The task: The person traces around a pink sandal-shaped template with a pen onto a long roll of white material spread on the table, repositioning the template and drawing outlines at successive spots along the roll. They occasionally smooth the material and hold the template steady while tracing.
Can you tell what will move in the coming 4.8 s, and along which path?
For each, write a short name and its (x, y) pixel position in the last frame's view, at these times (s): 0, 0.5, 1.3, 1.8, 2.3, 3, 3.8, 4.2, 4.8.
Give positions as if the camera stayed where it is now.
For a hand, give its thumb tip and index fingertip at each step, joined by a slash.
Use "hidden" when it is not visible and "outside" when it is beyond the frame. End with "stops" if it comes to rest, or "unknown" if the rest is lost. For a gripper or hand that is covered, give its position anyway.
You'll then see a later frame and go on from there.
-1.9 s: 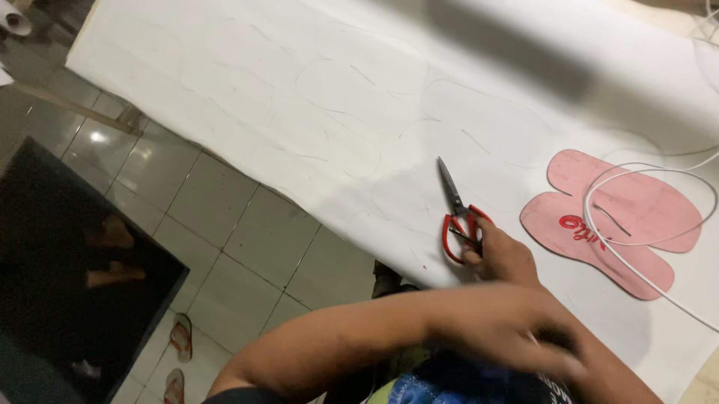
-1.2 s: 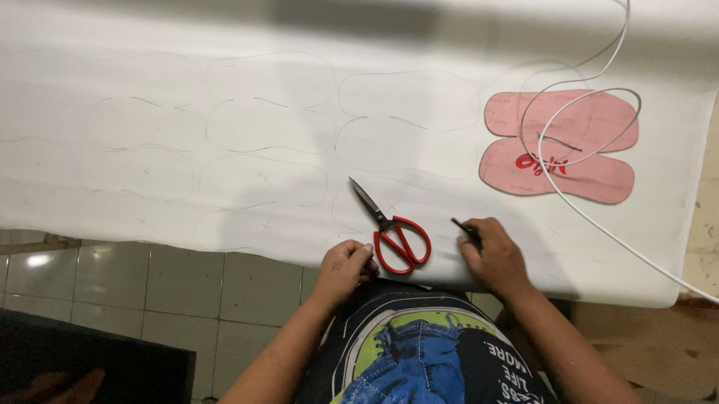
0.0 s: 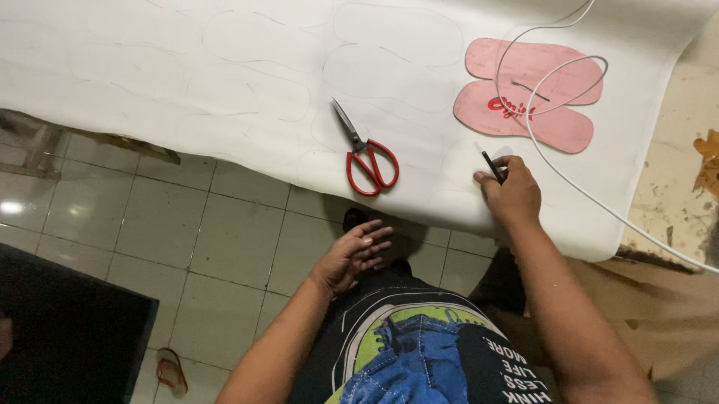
red-handled scissors: (359, 148) (359, 148) (293, 178) (262, 189) (260, 188) (249, 184) (243, 184) (229, 181) (232, 176)
black pen: (493, 168) (421, 156) (332, 141) (422, 67) (396, 43) (395, 25) (448, 38) (527, 101) (628, 79)
pink sandal-shaped template: (530, 93) (530, 93) (530, 93) (530, 93) (530, 93) (530, 93) (530, 93) (510, 100) (605, 82)
left hand: (369, 240)/(379, 221) (280, 188)/(297, 177) (282, 158)/(301, 156) (256, 164)/(268, 160) (251, 158)/(263, 160) (244, 154)/(256, 159) (242, 160)/(254, 166) (235, 158)/(245, 167) (238, 156)/(246, 163)
right hand: (477, 174)/(499, 167) (403, 166)/(424, 147) (323, 154)/(328, 146) (413, 54)/(405, 69) (379, 47)/(378, 45) (375, 25)/(376, 25) (436, 48)/(431, 51) (496, 120)/(558, 85) (604, 88)/(625, 98)

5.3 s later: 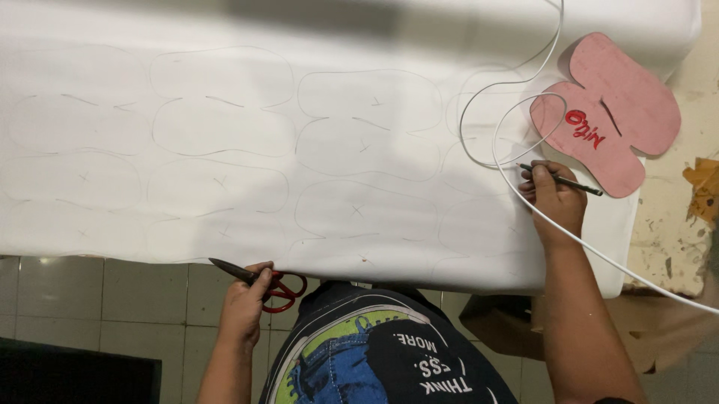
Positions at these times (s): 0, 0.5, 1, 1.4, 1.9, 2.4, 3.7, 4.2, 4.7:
red-handled scissors: (259, 281) (267, 278) (267, 277) (268, 276) (266, 271) (259, 268) (252, 287) (262, 288) (190, 273)
black pen: (561, 180) (585, 175) (537, 121) (555, 128) (274, 132) (250, 99) (640, 182) (675, 178) (542, 267)
pink sandal-shaped template: (607, 114) (607, 114) (607, 114) (607, 114) (607, 114) (607, 114) (612, 114) (623, 116) (501, 254)
left hand: (268, 269)/(272, 264) (275, 268)/(279, 264) (274, 268)/(277, 264) (276, 267)/(280, 261) (276, 265)/(281, 260) (276, 267)/(283, 260) (266, 278)/(270, 271) (267, 275)/(272, 270) (188, 260)/(198, 255)
right hand: (540, 168)/(533, 165) (559, 163)/(559, 161) (532, 120)/(529, 112) (548, 124)/(541, 128) (268, 139)/(265, 129) (243, 97)/(243, 96) (600, 184)/(640, 173) (646, 163)/(645, 172) (515, 258)/(513, 262)

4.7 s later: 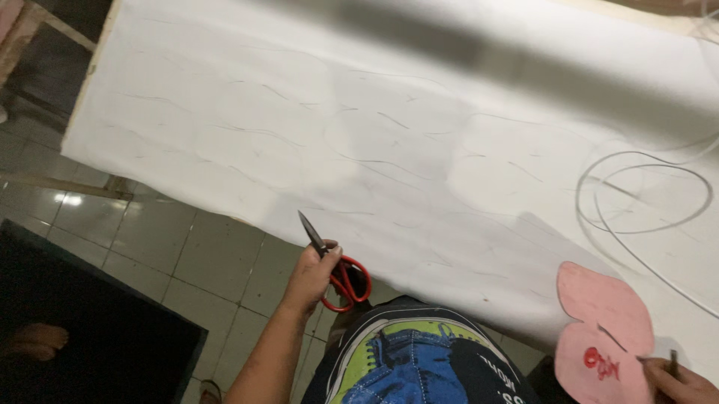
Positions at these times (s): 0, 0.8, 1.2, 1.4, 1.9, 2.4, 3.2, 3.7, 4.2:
red-handled scissors: (331, 261) (184, 222) (179, 216) (171, 213) (101, 181) (103, 177) (95, 172) (97, 178) (122, 188)
black pen: (673, 366) (353, 149) (268, 102) (271, 105) (288, 65) (194, 44) (153, 62) (189, 57) (452, 310)
pink sandal-shaped template: (607, 337) (399, 91) stops
roll of white material: (399, 157) (399, 157) (399, 157) (399, 157) (399, 157) (399, 157) (399, 157) (256, 91) (321, 107)
left hand: (336, 250)/(339, 248) (181, 206)/(189, 203) (175, 200)/(184, 196) (167, 196)/(177, 196) (100, 163)/(114, 169) (104, 161)/(120, 166) (101, 158)/(114, 162) (103, 161)/(115, 169) (130, 170)/(137, 181)
right hand: (640, 346)/(632, 349) (345, 133)/(346, 141) (262, 106)/(266, 102) (264, 105)/(267, 106) (279, 60)/(283, 63) (186, 44)/(192, 40) (147, 63)/(153, 65) (179, 60)/(183, 65) (439, 291)/(450, 305)

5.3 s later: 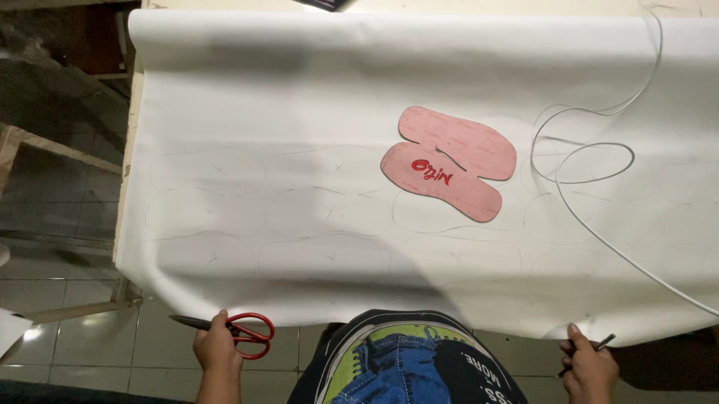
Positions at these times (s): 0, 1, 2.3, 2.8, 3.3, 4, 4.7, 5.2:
red-handled scissors: (225, 329) (254, 279) (342, 203) stops
black pen: (598, 347) (497, 245) (455, 41) (462, 90) (566, 84) (548, 152) (529, 222) (536, 230)
pink sandal-shaped template: (449, 162) (459, 190) (464, 179) (464, 179) (464, 179) (464, 179) (484, 197) (494, 193)
roll of white material: (421, 174) (419, 158) (373, 104) (369, 114) (368, 121) (370, 71) (360, 117) (360, 117)
left hand: (220, 313)/(224, 316) (257, 261)/(255, 255) (257, 53)/(259, 12) (258, 92)/(260, 73) (242, 72)/(248, 49) (273, 36)/outside (257, 169)/(241, 146) (294, 219)/(287, 192)
right hand: (572, 326)/(573, 337) (480, 252)/(494, 238) (458, 65)/(462, 50) (458, 90)/(461, 91) (558, 110)/(558, 88) unknown

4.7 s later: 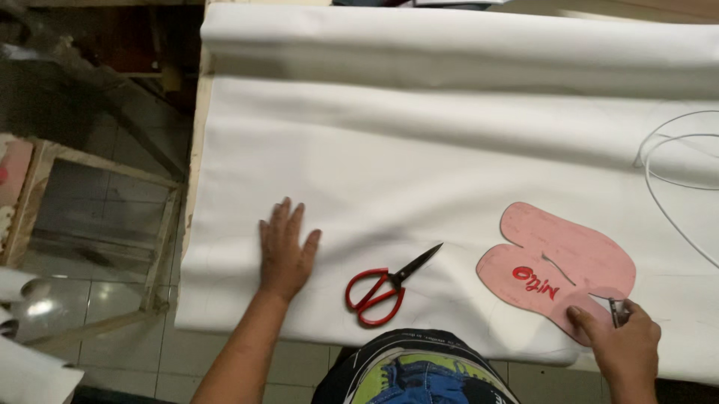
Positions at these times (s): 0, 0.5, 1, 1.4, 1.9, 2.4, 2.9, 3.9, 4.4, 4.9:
black pen: (616, 312) (617, 315) (601, 315) (423, 238) (388, 192) (383, 198) (387, 202) (381, 204) stops
pink sandal-shaped template: (557, 269) (566, 261) (554, 221) (360, 185) (309, 172) (308, 178) (305, 183) stops
roll of white material: (449, 185) (449, 185) (397, 204) (378, 209) (385, 195) stops
left hand: (318, 235)/(300, 207) (356, 294)/(348, 261) (161, 332)/(171, 333) (211, 330)/(244, 308) (161, 333)/(156, 331) (238, 227)/(220, 201) (244, 226)/(227, 210) stops
right hand: (574, 313)/(626, 312) (577, 324)/(634, 312) (571, 289)/(573, 301) (397, 240)/(400, 227) (364, 206)/(374, 197) (360, 211)/(369, 201) (365, 212)/(371, 204) (359, 214)/(366, 211) stops

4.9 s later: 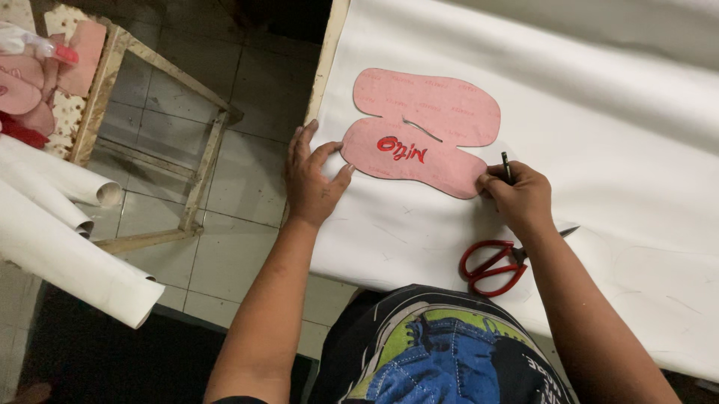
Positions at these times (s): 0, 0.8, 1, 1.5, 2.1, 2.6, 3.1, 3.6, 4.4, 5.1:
black pen: (507, 168) (416, 150) (411, 157) (343, 128) (362, 84) (409, 57) (382, 42) (527, 111) (510, 197) (440, 177)
left hand: (351, 169)/(339, 149) (449, 197)/(448, 171) (447, 199)/(450, 181) (444, 199)/(441, 183) (425, 162)/(440, 152) (418, 165)/(434, 156) (420, 166)/(436, 155) (423, 169)/(437, 156) (432, 163)/(434, 162) (414, 160)/(425, 150)
right hand: (484, 177)/(485, 176) (407, 164)/(411, 157) (401, 170)/(407, 167) (341, 140)/(347, 136) (360, 92)/(366, 92) (399, 59)/(403, 59) (377, 47)/(380, 49) (517, 112)/(521, 108) (500, 198)/(504, 192) (428, 173)/(431, 170)

